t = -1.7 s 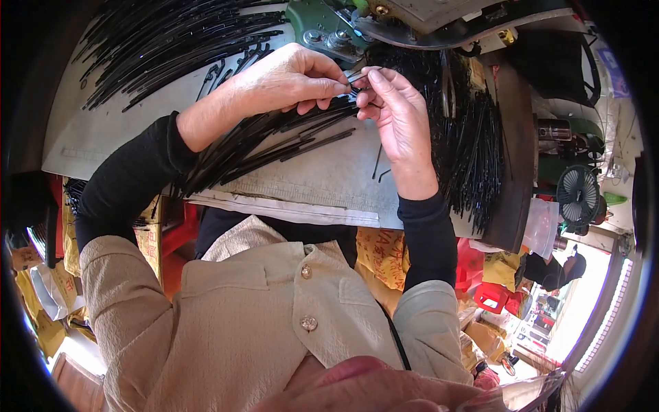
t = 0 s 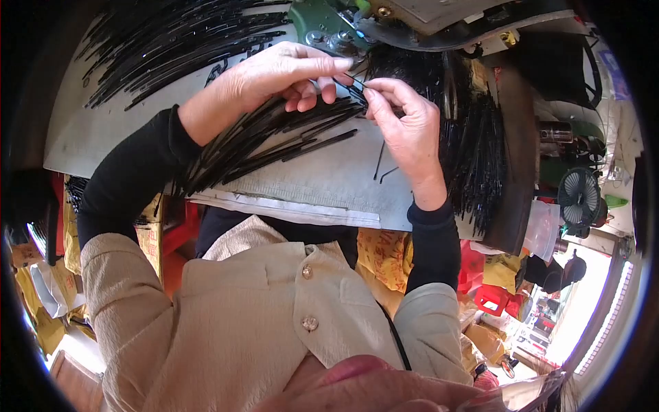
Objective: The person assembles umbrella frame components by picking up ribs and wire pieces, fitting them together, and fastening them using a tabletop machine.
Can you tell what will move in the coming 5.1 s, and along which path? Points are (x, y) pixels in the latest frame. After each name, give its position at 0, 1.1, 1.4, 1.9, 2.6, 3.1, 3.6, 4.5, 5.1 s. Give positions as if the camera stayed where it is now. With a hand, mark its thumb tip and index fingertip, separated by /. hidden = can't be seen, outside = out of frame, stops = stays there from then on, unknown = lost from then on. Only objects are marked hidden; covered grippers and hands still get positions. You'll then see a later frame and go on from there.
thin hooked wire: (357, 81) (346, 75) (346, 77) (344, 78) (353, 71) (348, 67) stops
left hand: (350, 70)/(344, 88) (345, 53)/(341, 76) (345, 52)/(341, 76) (346, 53)/(339, 77) (348, 71)/(353, 71) (350, 69)/(355, 70) (352, 67)/(357, 72) (351, 68)/(357, 70) (352, 70)/(353, 78)
right hand: (368, 96)/(367, 87) (352, 93)/(339, 81) (351, 95)/(339, 80) (351, 95)/(341, 79) (362, 86)/(340, 87) (351, 88)/(337, 88) (350, 90)/(343, 77) stops

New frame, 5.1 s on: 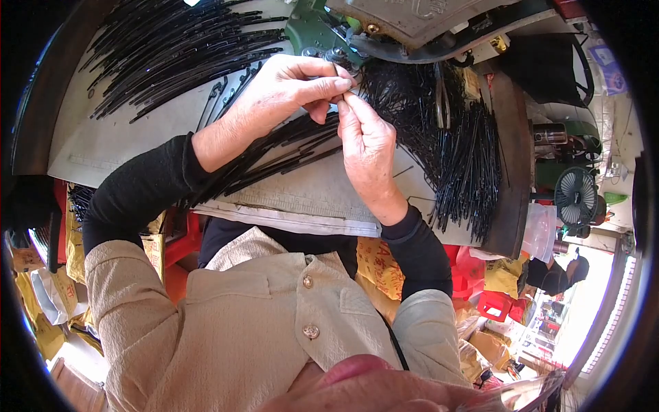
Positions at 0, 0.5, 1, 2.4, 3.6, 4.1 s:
thin hooked wire: (340, 82) (343, 86) (360, 85) (343, 104) (343, 91) (343, 90)
short black channel rib: hidden hidden hidden (278, 103) (301, 89) (303, 83)
left hand: (346, 84)/(347, 92) (343, 73)/(345, 83) (335, 66)/(342, 76) (314, 86)/(311, 83) (310, 84)/(305, 104) (311, 80)/(306, 99)
right hand: (342, 106)/(339, 92) (344, 101)/(335, 98) (365, 99)/(366, 80) (348, 111)/(338, 113) (351, 100)/(340, 100) (355, 97)/(342, 98)

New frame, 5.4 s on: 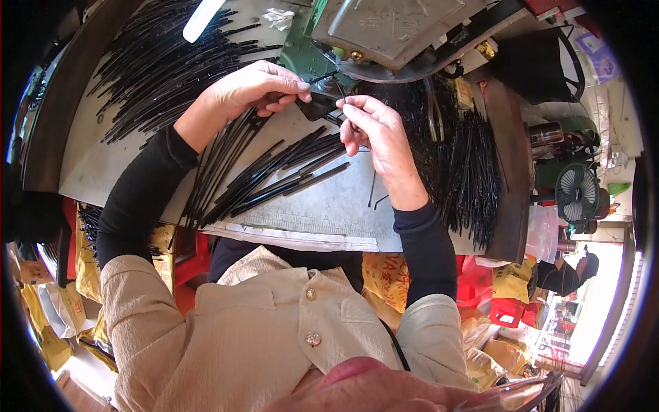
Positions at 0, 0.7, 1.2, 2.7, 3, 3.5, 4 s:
thin hooked wire: (342, 95) (344, 96) (354, 99) (334, 117) (329, 114) (327, 111) (331, 101)
short black channel rib: (297, 88) (293, 83) (299, 83) (353, 169) (352, 167) (348, 161) (351, 153)
long black double rib: hidden hidden hidden hidden (285, 84) (285, 103) (281, 103)
left hand: (306, 86)/(304, 101) (306, 79)/(301, 96) (310, 79)/(308, 95) (244, 78)/(237, 73) (290, 89)/(286, 79) (317, 92)/(310, 84) (323, 87)/(316, 77)
right hand: (349, 106)/(339, 108) (350, 104)/(340, 105) (365, 102)/(356, 95) (334, 117)/(321, 122) (328, 117)/(314, 121) (325, 111)/(314, 116) (330, 102)/(318, 105)

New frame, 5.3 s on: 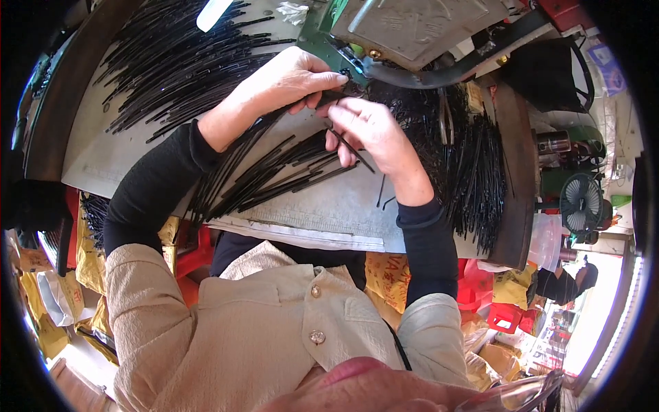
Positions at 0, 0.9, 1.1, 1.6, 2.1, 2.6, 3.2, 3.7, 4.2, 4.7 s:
short black channel rib: (352, 150) (359, 131) (366, 133) (366, 132) (366, 133) (367, 134) (365, 133) (375, 139) (373, 164) (371, 174)
long black double rib: (299, 103) (322, 109) (331, 88) (337, 78) (344, 68) (345, 68) (348, 72) (350, 90) (353, 120) (347, 139)
left hand: (346, 80)/(333, 94) (340, 109)/(329, 121) (324, 78)/(311, 93) (329, 72)/(311, 87) (333, 62)/(314, 79) (338, 62)/(326, 77) (337, 67)/(327, 80) (334, 83)/(323, 93) (311, 77)/(300, 81) (281, 94)/(279, 88)
right hand: (335, 110)/(322, 120) (371, 99)/(356, 94) (386, 91)/(373, 85) (390, 88)/(380, 86) (392, 81)/(382, 78) (393, 79)/(384, 75) (392, 84)/(385, 78) (387, 90)/(387, 81) (353, 129)/(355, 116) (342, 138)/(334, 130)

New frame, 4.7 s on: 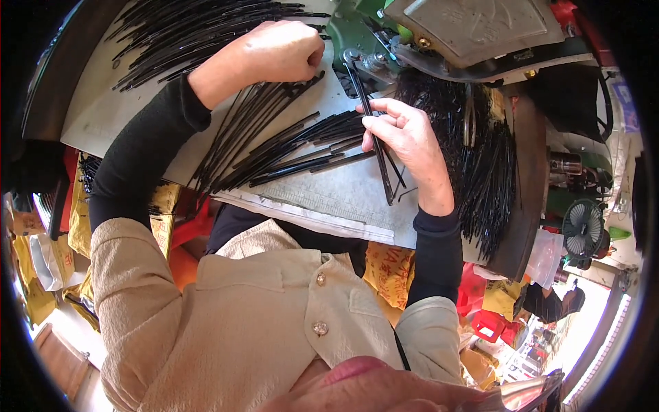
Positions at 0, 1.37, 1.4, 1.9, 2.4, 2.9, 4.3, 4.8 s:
short black channel rib: (392, 163) (366, 168) (367, 168) (369, 168) (376, 167) (378, 168) stops
long black double rib: (372, 124) (358, 128) (358, 128) (362, 127) (371, 128) (372, 129) (369, 129) (367, 124)
thin black tipped rib: hidden (286, 101) (286, 101) (291, 99) (298, 92) (296, 92) (297, 95) (324, 116)
left hand: (308, 67)/(306, 62) (357, 57)/(362, 53) (357, 55)/(361, 52) (366, 56)/(371, 52) (375, 56)/(377, 52) (374, 55)/(364, 67) (376, 55)/(368, 68) (376, 61)/(371, 77)
right hand: (368, 121)/(359, 112) (363, 115)/(357, 105) (364, 114)/(357, 104) (369, 111)/(362, 100) (379, 105)/(368, 95) (380, 107)/(368, 96) (378, 96)/(373, 97) (378, 92)/(372, 91)

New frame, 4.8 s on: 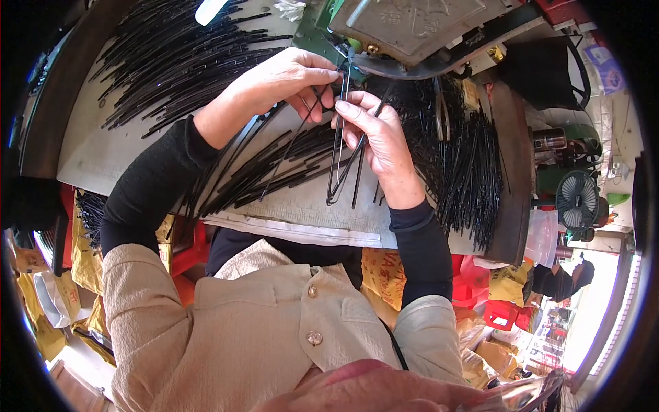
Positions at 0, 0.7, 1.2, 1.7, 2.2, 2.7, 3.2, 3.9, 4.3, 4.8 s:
short black channel rib: (358, 175) (360, 174) (359, 172) (359, 177) (474, 164) hidden hidden hidden hidden hidden
long black double rib: (338, 136) (339, 135) (336, 131) (345, 147) (475, 151) hidden hidden hidden hidden hidden
thin black tipped rib: (297, 134) (299, 132) (296, 129) (324, 159) (475, 157) hidden hidden hidden hidden hidden
short black channel rib: hidden hidden hidden hidden hidden (311, 128) (313, 116) (306, 112) (319, 108) (299, 112)
thin hooked wire: (376, 192) (376, 192) (376, 192) (376, 192) (376, 192) (376, 192) (364, 170) hidden hidden hidden
left hand: (337, 75)/(336, 90) (340, 74)/(331, 94) (337, 70)/(329, 92) (352, 80)/(332, 101) (327, 110)/(316, 114) (304, 131)/(302, 121) (316, 117)/(310, 110) (327, 104)/(328, 97) (321, 99)/(327, 99) (325, 98)/(323, 102)
right hand: (343, 103)/(339, 104) (343, 102)/(337, 102) (342, 95)/(336, 97) (344, 101)/(337, 110) (469, 142)/(460, 139) (414, 170)/(415, 154) (387, 171)/(384, 167) (396, 137)/(392, 130) (400, 126)/(404, 120) (406, 164)/(403, 159)

